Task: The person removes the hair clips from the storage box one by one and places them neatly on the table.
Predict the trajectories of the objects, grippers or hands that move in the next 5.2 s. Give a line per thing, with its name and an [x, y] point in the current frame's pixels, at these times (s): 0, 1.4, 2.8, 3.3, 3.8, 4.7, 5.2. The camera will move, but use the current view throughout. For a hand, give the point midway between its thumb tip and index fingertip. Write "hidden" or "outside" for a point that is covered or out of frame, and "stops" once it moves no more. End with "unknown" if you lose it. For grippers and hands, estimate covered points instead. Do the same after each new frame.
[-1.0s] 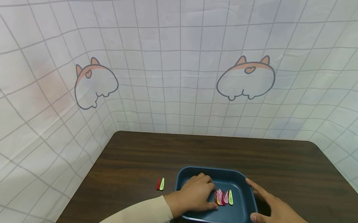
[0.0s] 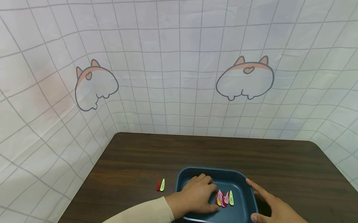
red hair clip: [216, 198] [215, 193] [203, 181] [195, 178] [188, 175] [172, 171] [166, 173]
left hand: [217, 197] [215, 192] [203, 178] [195, 177] [189, 173] [173, 169] [167, 171]

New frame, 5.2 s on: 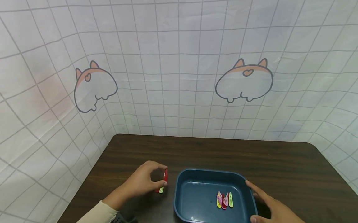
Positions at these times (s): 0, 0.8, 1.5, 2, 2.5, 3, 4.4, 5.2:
red hair clip: [166, 175] [156, 180] [155, 184] stops
left hand: [167, 173] [158, 177] [157, 181] [157, 182] [158, 182] [163, 182] [188, 180] [198, 184]

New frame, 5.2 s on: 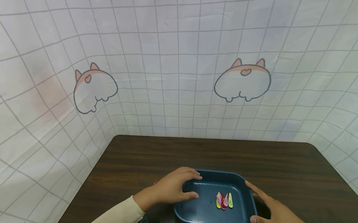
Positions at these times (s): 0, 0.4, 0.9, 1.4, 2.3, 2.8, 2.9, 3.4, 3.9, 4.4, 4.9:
left hand: [199, 184] [204, 185] [208, 187] [214, 188] [219, 190] [218, 194] [218, 195] [218, 198] stops

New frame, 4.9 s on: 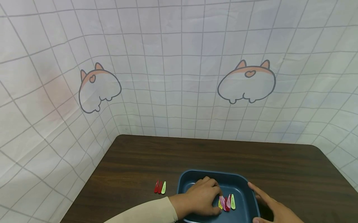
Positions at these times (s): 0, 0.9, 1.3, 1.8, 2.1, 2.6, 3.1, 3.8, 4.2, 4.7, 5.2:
yellow hair clip: [220, 203] [218, 202] [217, 199] [215, 196] [213, 193] [208, 187] [200, 183] [191, 179] [186, 177] [181, 176] [176, 177]
left hand: [220, 200] [217, 199] [216, 196] [214, 193] [213, 189] [207, 185] [200, 180] [191, 176] [187, 174] [181, 173] [176, 174]

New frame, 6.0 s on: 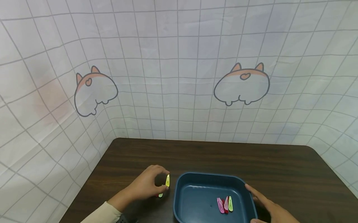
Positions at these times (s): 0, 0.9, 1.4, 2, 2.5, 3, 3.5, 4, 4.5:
yellow hair clip: [168, 181] [159, 180] [156, 179] [151, 181] [148, 184] [149, 188] stops
left hand: [169, 178] [161, 178] [158, 177] [152, 178] [150, 180] [151, 184] stops

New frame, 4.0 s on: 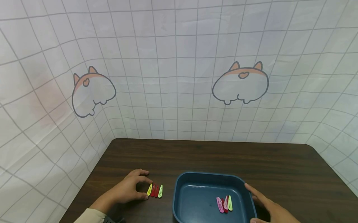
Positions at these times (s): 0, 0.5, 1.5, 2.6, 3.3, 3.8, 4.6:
left hand: [152, 187] [152, 185] [167, 175] [188, 182] [201, 186] [207, 188] [216, 192]

